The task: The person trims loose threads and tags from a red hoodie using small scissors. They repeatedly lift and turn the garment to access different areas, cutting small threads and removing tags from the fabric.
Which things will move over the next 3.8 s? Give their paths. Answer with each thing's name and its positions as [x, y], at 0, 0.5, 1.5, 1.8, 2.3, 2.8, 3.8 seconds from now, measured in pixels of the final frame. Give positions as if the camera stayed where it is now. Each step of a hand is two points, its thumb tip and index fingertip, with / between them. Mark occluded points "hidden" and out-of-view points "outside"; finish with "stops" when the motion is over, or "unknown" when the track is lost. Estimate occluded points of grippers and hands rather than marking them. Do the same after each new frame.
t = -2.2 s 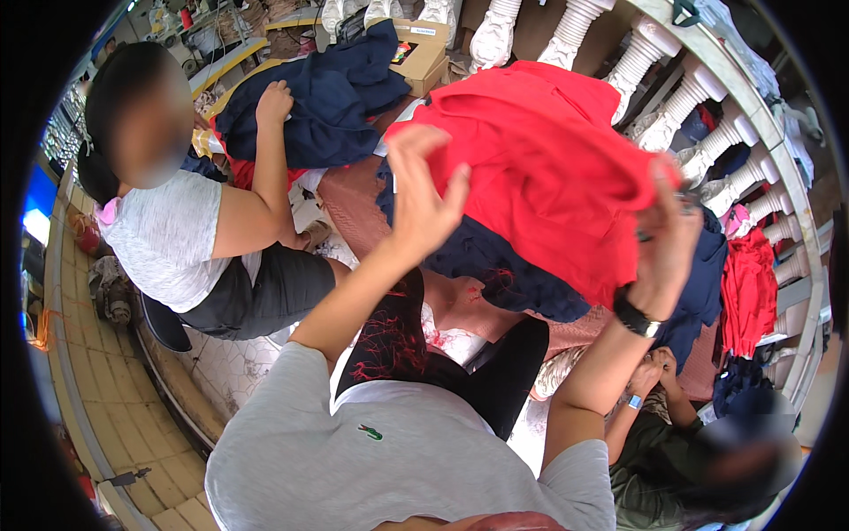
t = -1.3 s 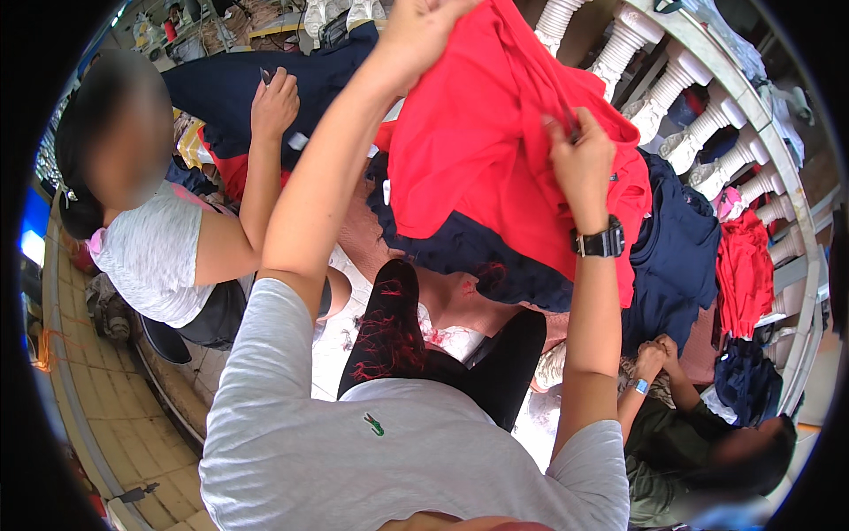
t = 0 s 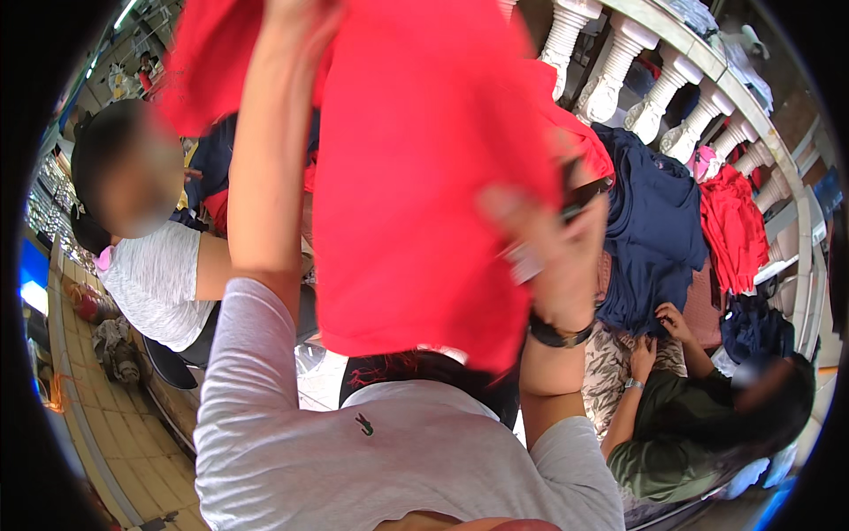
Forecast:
red shirt: [418, 186] [499, 165] [455, 148] [447, 142] [469, 133] [482, 132] [475, 161]
small thread snips: [570, 206] [622, 207] [407, 197] [482, 131] [585, 95] [616, 62] [517, 213]
left hand: outside [534, 112]/[521, 92] [331, 105]/[328, 112] [395, 163]/[382, 129] [513, 193]/[484, 125] [493, 175]/[478, 152] [453, 200]/[445, 190]
right hand: [494, 216]/[510, 151] [611, 191]/[609, 197] [412, 202]/[410, 181] [463, 124]/[464, 106] [564, 71]/[566, 64] [590, 42]/[598, 40] [499, 208]/[507, 195]

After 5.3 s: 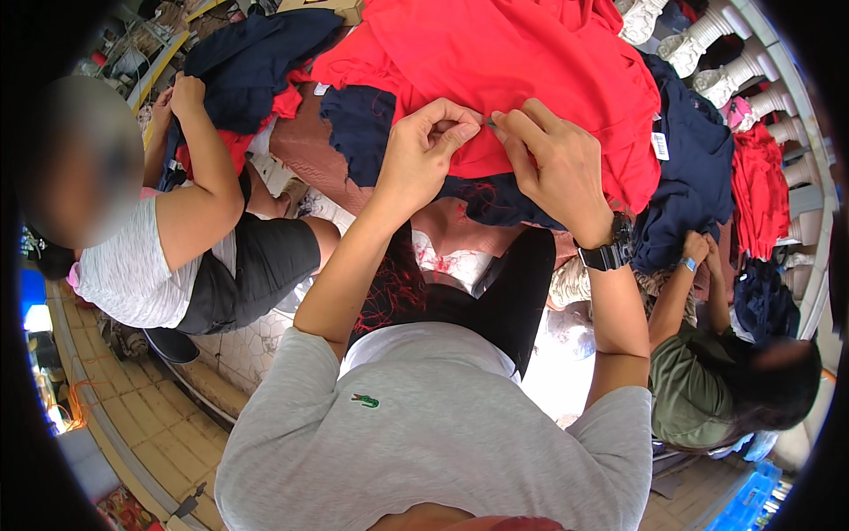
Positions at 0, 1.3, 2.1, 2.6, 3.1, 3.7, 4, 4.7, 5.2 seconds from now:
small thread snips: [496, 123] [480, 135] [537, 134] [541, 133] [546, 133] [530, 129] [536, 126] [486, 153] [529, 222]
left hand: [473, 127]/[477, 126] [463, 137]/[464, 141] [471, 164]/[467, 162] [475, 156]/[470, 153] [477, 151]/[471, 148] [479, 155]/[470, 144] [469, 160]/[464, 158] [466, 172]/[462, 171] [430, 248]/[424, 234]
right hand: [511, 136]/[508, 127] [499, 142]/[499, 137] [522, 139]/[526, 122] [523, 138]/[527, 123] [520, 142]/[528, 114] [509, 143]/[527, 111] [506, 145]/[531, 106] [497, 160]/[500, 149] [495, 219]/[517, 200]

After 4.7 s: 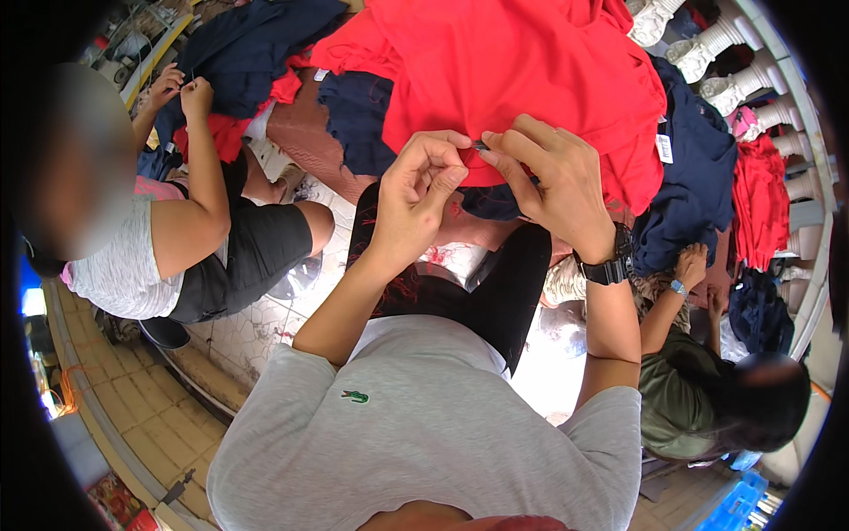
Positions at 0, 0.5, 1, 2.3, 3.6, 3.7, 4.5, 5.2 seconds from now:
red shirt: [507, 77] [507, 82] [505, 78] [502, 79] [499, 72] [499, 72] [497, 83] [497, 36]
small thread snips: [484, 149] [526, 220] [508, 198] [504, 208] [486, 190] [485, 190] [482, 215] [545, 60]
left hand: [463, 167]/[459, 166] [424, 241]/[418, 227] [435, 194]/[404, 188] [427, 175]/[426, 176] [418, 183]/[402, 171] [418, 184]/[402, 172] [402, 179]/[392, 167] [362, 17]/[359, 12]
right hand: [495, 156]/[499, 144] [491, 216]/[515, 197] [487, 172]/[487, 195] [472, 188]/[474, 209] [454, 167]/[467, 176] [454, 169]/[466, 180] [480, 184]/[465, 209] [536, 54]/[545, 27]

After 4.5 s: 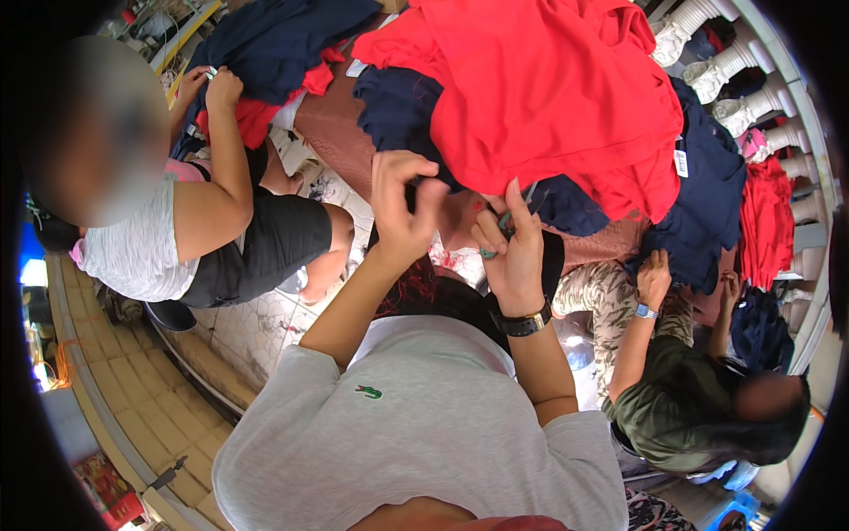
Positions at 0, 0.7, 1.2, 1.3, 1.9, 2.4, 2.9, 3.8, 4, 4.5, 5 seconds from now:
red shirt: [537, 93] [537, 49] [539, 41] [537, 35] [547, 36] [537, 41] [542, 47] [548, 58] stops
small thread snips: [515, 215] [579, 75] [532, 66] [528, 61] [508, 58] [554, 64] [555, 71] [540, 68] [539, 69] [536, 70] [521, 68]
left hand: [440, 175]/[432, 162] [414, 16]/[411, 11] [475, 69]/[465, 50] [470, 60]/[461, 49] [463, 42]/[458, 47] [467, 77]/[459, 68] [485, 73]/[483, 61] [503, 73]/[497, 68] [493, 64]/[485, 62] [477, 40]/[477, 53] [461, 57]/[453, 55]
right hand: [515, 185]/[499, 208] [571, 69]/[580, 44] [510, 74]/[518, 53] [507, 72]/[516, 47] [499, 61]/[504, 54] [513, 57]/[531, 44] [520, 74]/[534, 51] [517, 86]/[530, 58] [517, 87]/[531, 59] [513, 89]/[525, 58] [503, 68]/[505, 56]

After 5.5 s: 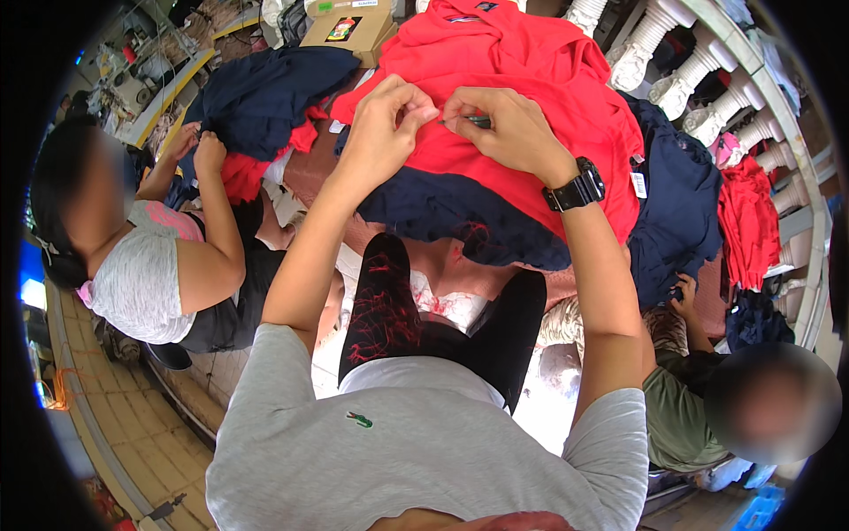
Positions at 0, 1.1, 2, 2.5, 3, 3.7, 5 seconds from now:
red shirt: [500, 104] [498, 112] [517, 117] [510, 110] [512, 106] [509, 115] [504, 117]
small thread snips: [472, 121] [632, 157] [698, 178] [636, 131] [565, 199] [546, 231] [580, 208]
left hand: [428, 120]/[425, 118] [353, 84]/[353, 71] [266, 79]/[272, 57] [531, 125]/[515, 95] [518, 155]/[514, 115] [510, 185]/[525, 167] [508, 167]/[504, 141]
right hand: [457, 122]/[457, 112] [602, 155]/[629, 144] [672, 156]/[667, 154] [588, 118]/[586, 100] [538, 173]/[547, 144] [518, 203]/[525, 183] [545, 191]/[554, 176]

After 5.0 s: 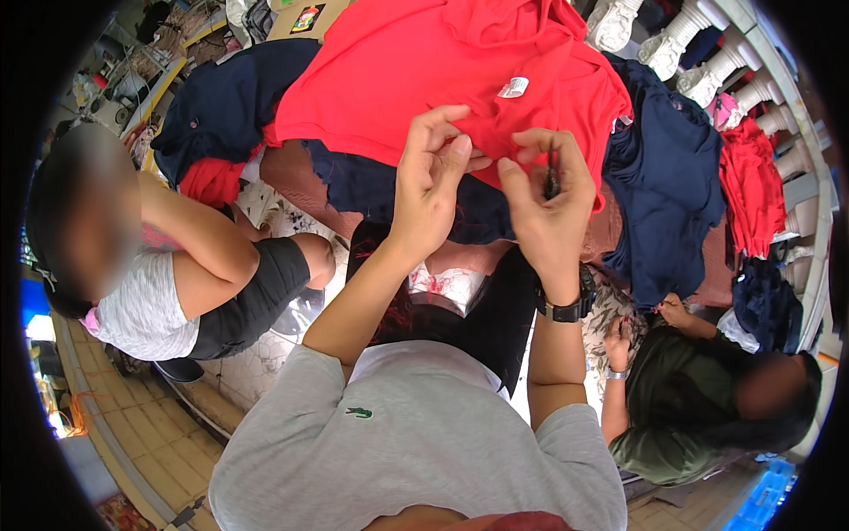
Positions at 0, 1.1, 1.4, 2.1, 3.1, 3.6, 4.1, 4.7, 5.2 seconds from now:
small thread snips: [550, 179] [524, 190] [496, 188] [559, 209] [547, 158] [609, 186] [558, 204] [581, 213] [599, 220]
left hand: [465, 141]/[460, 112] [486, 153]/[484, 141] [477, 152]/[476, 153] [469, 173]/[450, 154] [465, 101]/[454, 87] [545, 121]/[546, 124] [559, 148]/[555, 152] [495, 216]/[506, 188] [454, 136]/[454, 132]
right hand: [509, 163]/[517, 146] [496, 164]/[496, 172] [505, 151]/[479, 194] [522, 187]/[538, 177] [522, 139]/[526, 117] [601, 152]/[591, 157] [580, 178]/[534, 197] [598, 224]/[585, 240] [580, 194]/[597, 184]

